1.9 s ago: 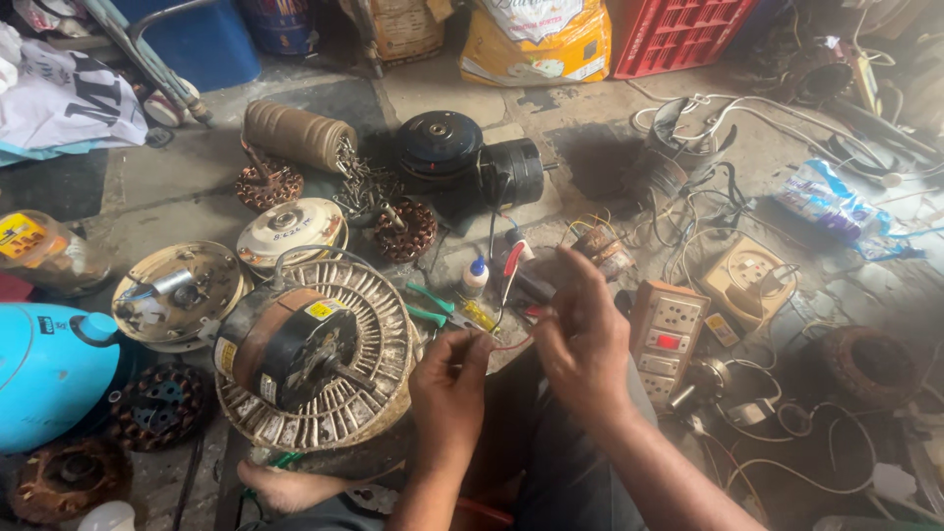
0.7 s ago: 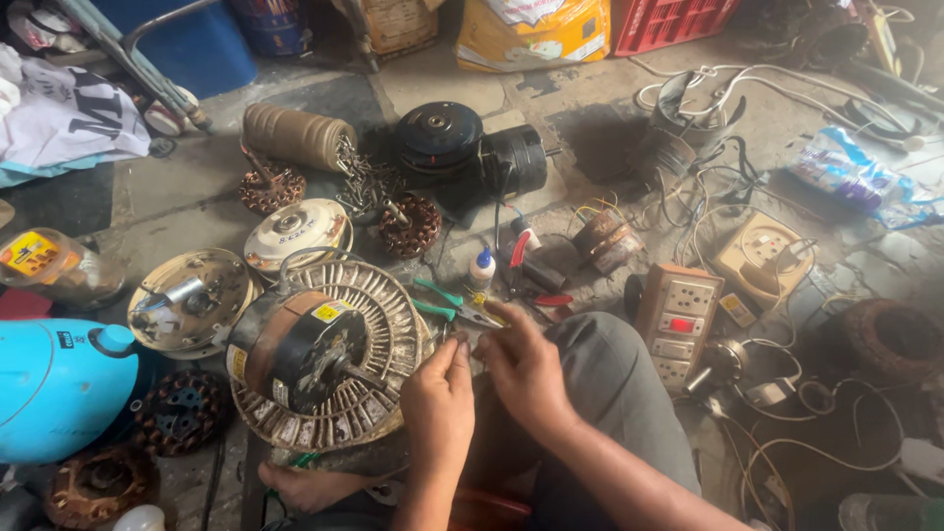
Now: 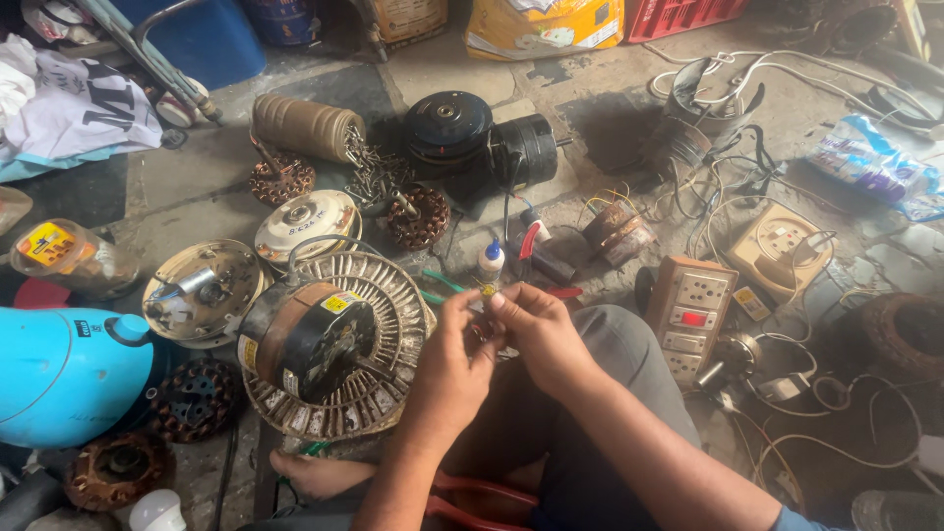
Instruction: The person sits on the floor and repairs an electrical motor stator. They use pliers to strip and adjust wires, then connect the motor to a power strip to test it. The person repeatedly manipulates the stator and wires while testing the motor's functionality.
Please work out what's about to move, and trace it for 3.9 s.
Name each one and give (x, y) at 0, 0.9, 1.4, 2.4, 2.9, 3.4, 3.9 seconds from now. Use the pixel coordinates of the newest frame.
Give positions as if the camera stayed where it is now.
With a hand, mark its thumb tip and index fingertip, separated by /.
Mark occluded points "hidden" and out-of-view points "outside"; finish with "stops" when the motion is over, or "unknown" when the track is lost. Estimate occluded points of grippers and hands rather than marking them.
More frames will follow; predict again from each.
wooden power strip with red light: (690, 320) (690, 320) (690, 320) (690, 320) (687, 312) (569, 329) (746, 223)
black motor cable with stripped wire ends: (485, 317) (474, 315) (464, 311) (418, 287) (436, 274) (456, 249) (477, 223)
left hand: (500, 340)/(479, 296) (466, 323)/(459, 308) (461, 322)/(463, 312) (421, 292)/(421, 284) (441, 278)/(437, 266) (508, 247)/(502, 228) (477, 246)/(479, 230)
right hand: (498, 299)/(494, 308) (494, 293)/(488, 300) (485, 295)/(482, 301) (735, 279)/(756, 277) (696, 312)/(706, 308) (569, 340)/(593, 315) (772, 247)/(796, 216)

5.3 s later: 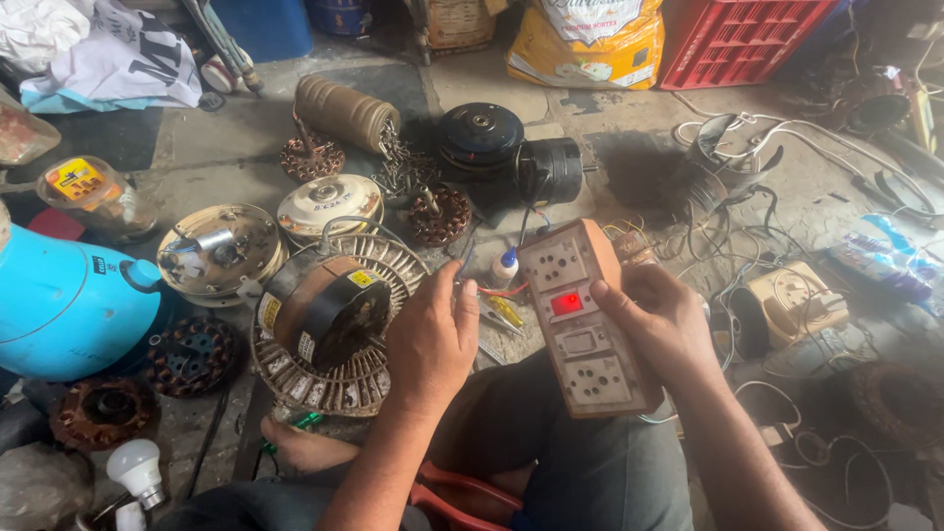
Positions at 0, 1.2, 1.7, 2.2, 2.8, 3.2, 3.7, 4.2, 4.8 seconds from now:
black motor cable with stripped wire ends: (466, 277) (483, 281) (475, 271) (470, 276) (477, 280) (482, 285) (484, 281) (484, 280) (493, 263)
left hand: (470, 285)/(456, 261) (476, 289)/(485, 278) (468, 278)/(481, 261) (467, 279)/(478, 271) (481, 278)/(488, 276) (479, 288)/(485, 287) (485, 282)/(486, 280) (485, 281)/(487, 281) (490, 265)/(489, 266)

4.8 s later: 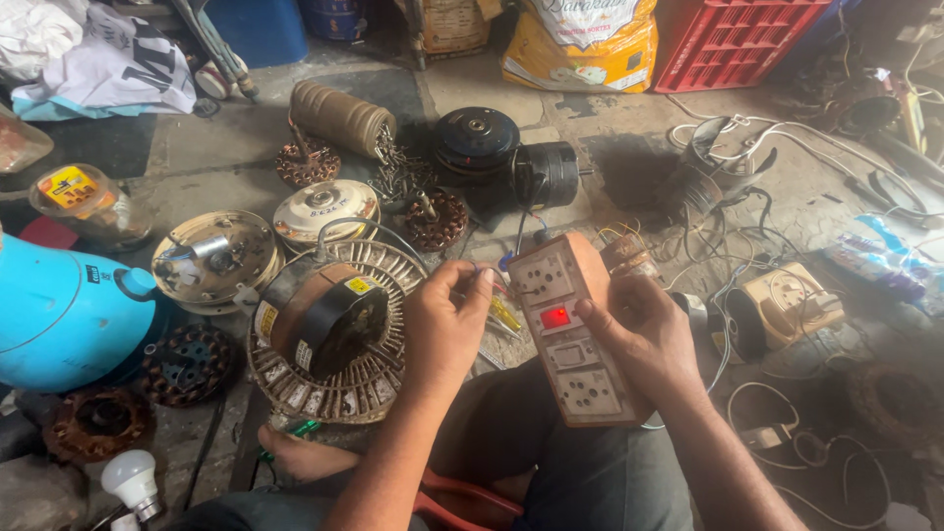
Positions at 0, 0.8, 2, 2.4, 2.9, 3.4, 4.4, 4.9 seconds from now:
black motor cable with stripped wire ends: (491, 273) (502, 289) (499, 290) (501, 295) (495, 288) (495, 293) (493, 294) (487, 293)
left hand: (488, 275)/(487, 276) (506, 289)/(500, 288) (500, 295)/(489, 296) (495, 303)/(480, 302) (490, 292)/(477, 282) (490, 299)/(477, 290) (492, 298)/(474, 299) (490, 300)/(474, 299)
right hand: (585, 308)/(613, 292) (577, 308)/(607, 294) (572, 315)/(602, 297) (564, 319)/(596, 296) (560, 325)/(594, 287) (561, 323)/(596, 297) (558, 320)/(591, 295) (558, 319)/(589, 291)

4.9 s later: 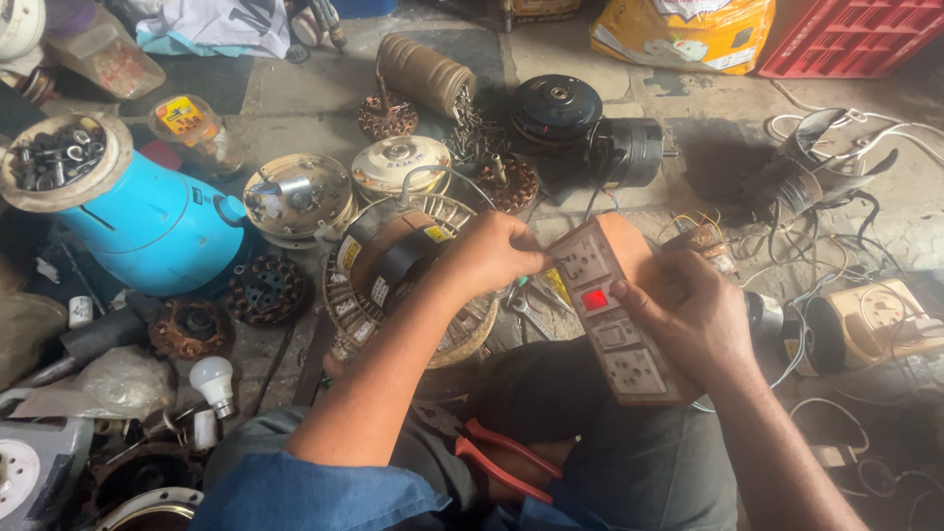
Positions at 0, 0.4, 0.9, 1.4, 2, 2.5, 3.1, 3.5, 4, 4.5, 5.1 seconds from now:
black motor cable with stripped wire ends: (547, 257) (546, 260) (546, 256) (519, 280) (519, 280) (519, 280) (526, 283) (522, 286) (517, 282) (522, 281) (525, 281)
left hand: (549, 264)/(533, 262) (547, 262)/(529, 262) (546, 263)/(531, 251) (406, 284)/(395, 268) (449, 304)/(455, 300) (449, 321)/(437, 313) (503, 294)/(510, 279) (492, 302)/(507, 288) (510, 304)/(510, 280) stops

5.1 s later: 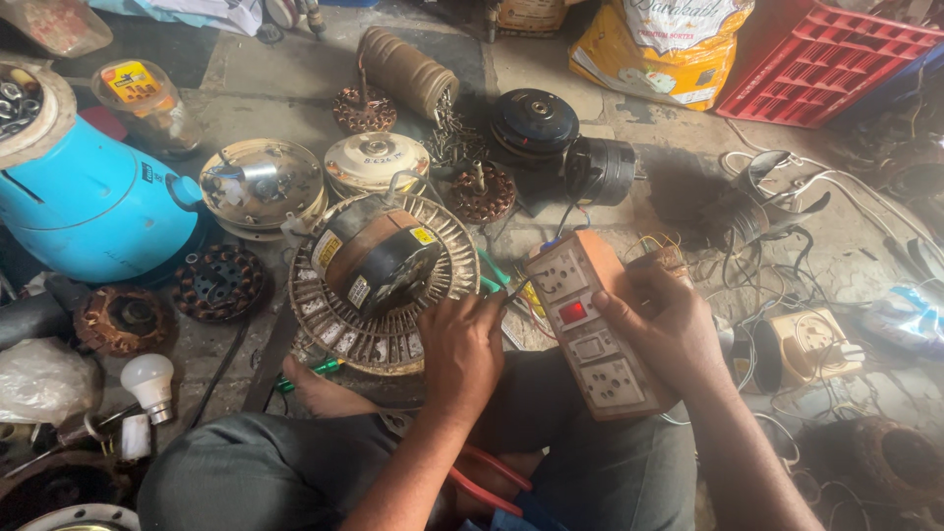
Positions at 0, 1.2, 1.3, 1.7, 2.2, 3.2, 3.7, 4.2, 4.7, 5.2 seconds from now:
wooden power strip with red light: (593, 324) (776, 394) (743, 399) (706, 416) (711, 417) (721, 420) stops
black fan motor with cream vented housing: (383, 273) (400, 276) (395, 280) (382, 282) (388, 296) (382, 281) (383, 280) (388, 280) (384, 282) (399, 280)
black motor cable with stripped wire ends: (510, 295) (530, 342) stops
left hand: (496, 321)/(501, 291) (447, 344)/(462, 308) (431, 338)/(448, 315) (425, 332)/(430, 333) (453, 316)/(428, 298) (388, 203)/(361, 199) (389, 200)/(363, 195) (391, 199)/(363, 193) (390, 203)/(364, 203) (394, 203)/(368, 201)
right hand: (602, 301)/(624, 281) (828, 389)/(801, 400) (792, 396)/(766, 406) (745, 414)/(716, 421) (719, 354)/(728, 341) (439, 304)/(438, 343) (432, 324)/(442, 314) (442, 298)/(440, 310) (441, 303)/(428, 330) (441, 323)/(459, 321)

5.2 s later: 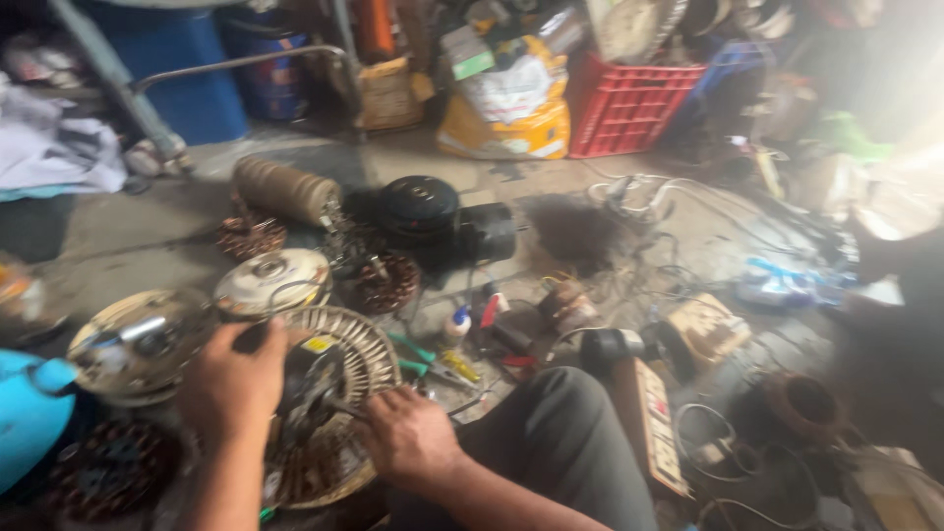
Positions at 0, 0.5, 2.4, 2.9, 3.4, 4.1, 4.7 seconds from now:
black fan motor with cream vented housing: (307, 395) (305, 384) hidden hidden (279, 394) (284, 399) (340, 403)
round black motor end cover: (671, 351) (671, 351) (671, 337) (676, 345) (698, 337) (713, 346) (720, 372)
right hand: (357, 427)/(375, 418) (375, 402)/(387, 397) (658, 352)/(677, 339) (700, 350)/(697, 345) (736, 359)/(714, 340) (689, 373)/(693, 361) (541, 429)/(540, 409)

